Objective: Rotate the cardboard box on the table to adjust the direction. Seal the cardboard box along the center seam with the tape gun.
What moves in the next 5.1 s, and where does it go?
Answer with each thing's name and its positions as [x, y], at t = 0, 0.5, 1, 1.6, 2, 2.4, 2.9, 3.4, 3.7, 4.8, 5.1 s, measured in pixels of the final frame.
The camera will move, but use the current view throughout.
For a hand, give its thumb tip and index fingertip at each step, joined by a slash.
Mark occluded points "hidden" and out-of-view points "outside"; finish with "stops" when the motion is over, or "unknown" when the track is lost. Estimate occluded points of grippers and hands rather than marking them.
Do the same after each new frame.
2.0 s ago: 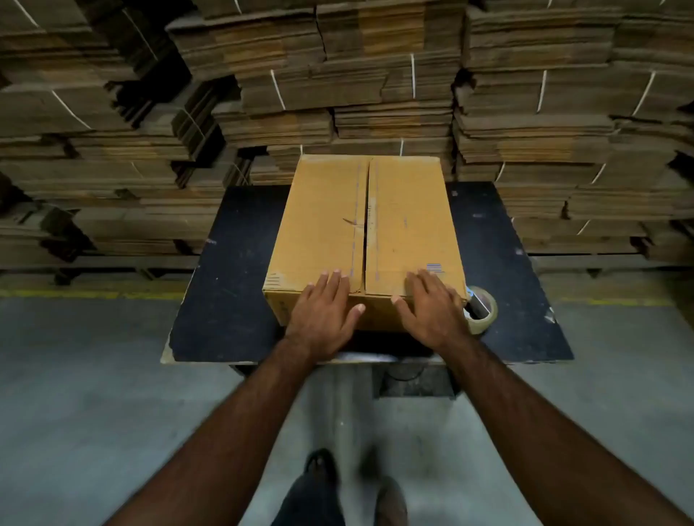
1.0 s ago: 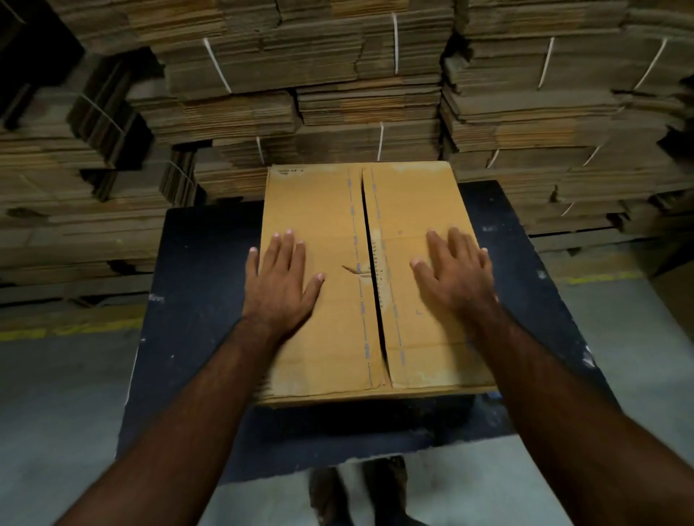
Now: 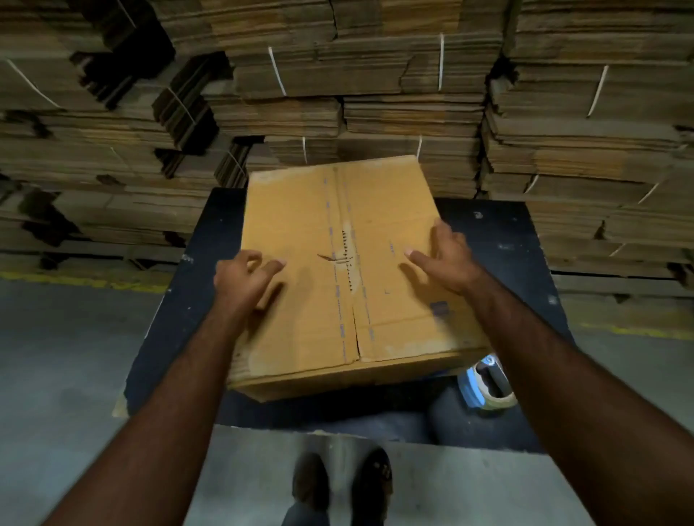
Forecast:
brown cardboard box: [349, 269] [332, 290] [335, 286] [335, 271] stops
blue tape gun with clear tape roll: [488, 384] [488, 384] [488, 384] [488, 384] [488, 384] [488, 384] [490, 358] [533, 306] [516, 233] [282, 317] [241, 313]
left hand: [283, 258]/[262, 255] [348, 364]/[327, 355] [255, 290]/[230, 264] [250, 272]/[245, 245] [243, 260]/[241, 233] [246, 261]/[246, 238] [383, 365]/[374, 313] [400, 360]/[390, 303] [410, 308]/[402, 308] [271, 245]/[287, 265] [264, 258]/[274, 265]
right hand: [406, 252]/[432, 222] [323, 227]/[334, 198] [384, 295]/[414, 265] [277, 275]/[293, 249] [389, 272]/[416, 252] [421, 269]/[444, 251] [464, 371]/[498, 357] [530, 314]/[548, 291] [521, 204]/[497, 211] [308, 246]/[299, 279] [247, 282]/[295, 277]

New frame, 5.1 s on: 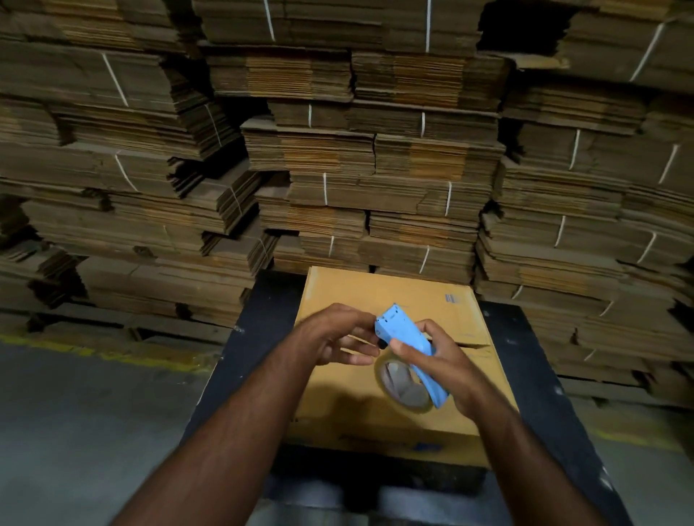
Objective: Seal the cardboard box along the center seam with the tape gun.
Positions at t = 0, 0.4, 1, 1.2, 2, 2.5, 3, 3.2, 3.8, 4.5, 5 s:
blue tape gun with clear tape roll: [410, 360] [402, 339] [443, 308] [451, 311] [372, 305] [345, 300] [322, 303] [321, 293] [327, 298] [308, 296] [305, 298]
left hand: [382, 327]/[384, 334] [374, 322]/[374, 327] [391, 308]/[391, 318] [385, 305]/[391, 310] [303, 303]/[300, 306] [293, 300]/[290, 305] [287, 322]/[287, 328] [282, 313]/[281, 320] [294, 318]/[287, 328] [270, 327]/[273, 320] [272, 326]/[269, 304]
right hand: [390, 342]/[404, 343] [391, 359]/[406, 321] [411, 330]/[418, 291] [419, 333]/[421, 294] [365, 329]/[360, 294] [351, 326]/[345, 292] [331, 327]/[327, 299] [331, 319]/[329, 292] [336, 322]/[331, 297] [313, 320]/[303, 290] [305, 318]/[299, 291]

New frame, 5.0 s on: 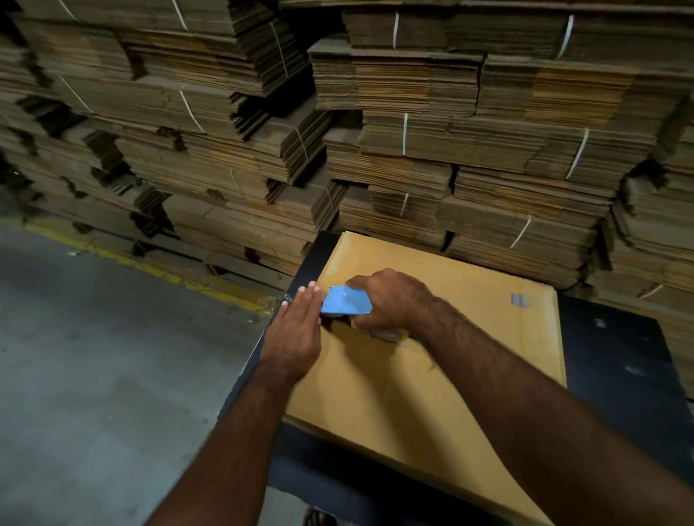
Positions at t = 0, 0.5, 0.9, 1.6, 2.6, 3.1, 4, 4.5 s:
blue tape gun with clear tape roll: [352, 305] [405, 332] [409, 337] [406, 339] [462, 366] [464, 366] [464, 366] [511, 381]
left hand: [315, 319]/[316, 289] [320, 319]/[321, 287] [344, 335]/[337, 299] [366, 353]/[357, 305] [423, 378]/[401, 314] [436, 402]/[415, 334] [397, 332]/[338, 291] [411, 338]/[340, 290]
right hand: [352, 319]/[351, 281] [404, 344]/[401, 300] [417, 350]/[401, 310] [409, 352]/[396, 308] [464, 375]/[447, 333] [464, 375]/[449, 331] [465, 374]/[449, 332] [516, 394]/[495, 342]

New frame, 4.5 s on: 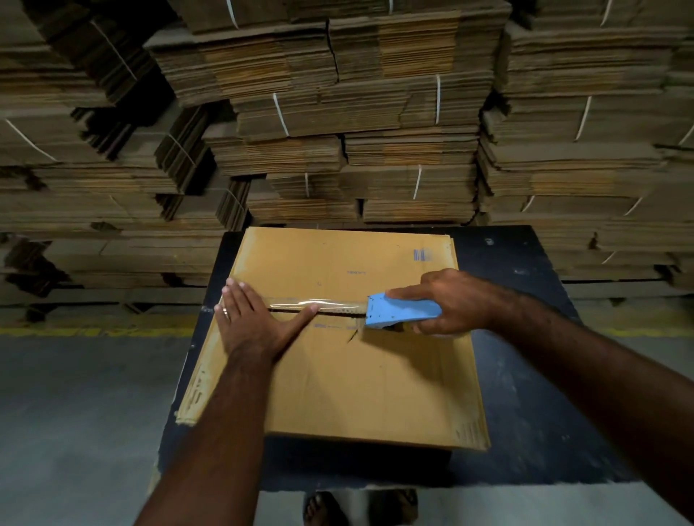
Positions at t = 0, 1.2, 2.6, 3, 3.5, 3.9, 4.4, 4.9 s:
blue tape gun with clear tape roll: [404, 312] [405, 316] [455, 313] [488, 327] [486, 329] [484, 331] [482, 332] [520, 343]
left hand: [314, 305]/[240, 283] [388, 340]/[367, 301] [310, 292]/[229, 283] [310, 297]/[234, 285] [432, 306]/[413, 271] [449, 352]/[411, 310] [473, 357]/[446, 306] [469, 355]/[444, 305]
right hand: [409, 321]/[385, 284] [406, 318]/[387, 284] [470, 329]/[449, 290] [506, 342]/[486, 305] [500, 343]/[484, 306] [499, 346]/[486, 308] [499, 348]/[486, 310] [539, 366]/[522, 322]

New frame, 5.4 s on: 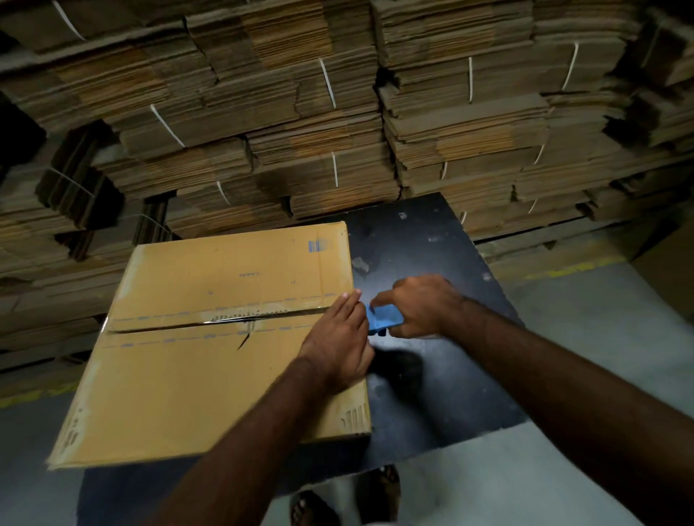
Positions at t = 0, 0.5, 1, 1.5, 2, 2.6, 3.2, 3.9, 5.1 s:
brown cardboard box: [230, 329] [230, 329] [230, 329] [230, 329] [230, 329] [230, 329] [230, 329] [230, 329] [212, 321]
blue tape gun with clear tape roll: [390, 319] [413, 332] [415, 355] [424, 366] stops
left hand: [372, 341]/[367, 310] [379, 334]/[359, 314] [370, 335]/[351, 295] [368, 345]/[349, 304] [372, 346]/[349, 302] [372, 348]/[337, 308] [195, 339]/[185, 315] [103, 351]/[124, 346] [131, 326]/[116, 307]
right hand: [389, 328]/[374, 300] [407, 348]/[419, 312] [397, 377]/[393, 343] [360, 272]/[334, 299] [360, 284]/[337, 312] [353, 268]/[353, 291] [255, 307]/[259, 279] [97, 359]/[116, 329] [244, 250]/[258, 231]

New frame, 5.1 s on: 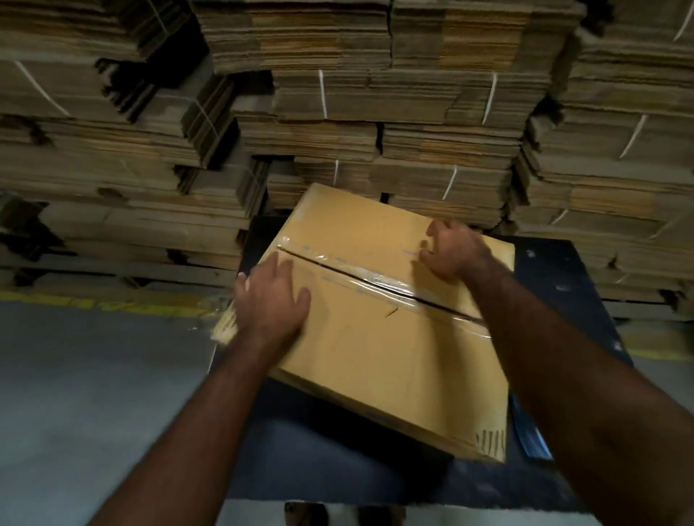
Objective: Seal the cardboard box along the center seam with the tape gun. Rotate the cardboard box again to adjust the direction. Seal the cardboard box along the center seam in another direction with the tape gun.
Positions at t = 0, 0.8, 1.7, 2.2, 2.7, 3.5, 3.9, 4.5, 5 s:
brown cardboard box: [380, 309] [416, 286] [425, 329] stops
blue tape gun with clear tape roll: [531, 432] [531, 432] [537, 438] [561, 418] [554, 298] [425, 355] [417, 382] [430, 376] [448, 359]
left hand: [305, 289]/[288, 264] [361, 331]/[326, 295] [455, 411]/[422, 352] [462, 407]/[452, 357] [475, 441]/[460, 387] [348, 334]/[363, 367] [395, 351]/[387, 388] [386, 389]/[377, 403] [386, 367]/[379, 376]
right hand: [421, 248]/[433, 231] [489, 284]/[510, 260] [559, 451]/[573, 440] [580, 449]/[593, 417] [626, 344]/[613, 293] [470, 355]/[408, 365] [442, 393]/[413, 412] [424, 467]/[440, 393] [472, 461]/[483, 380]

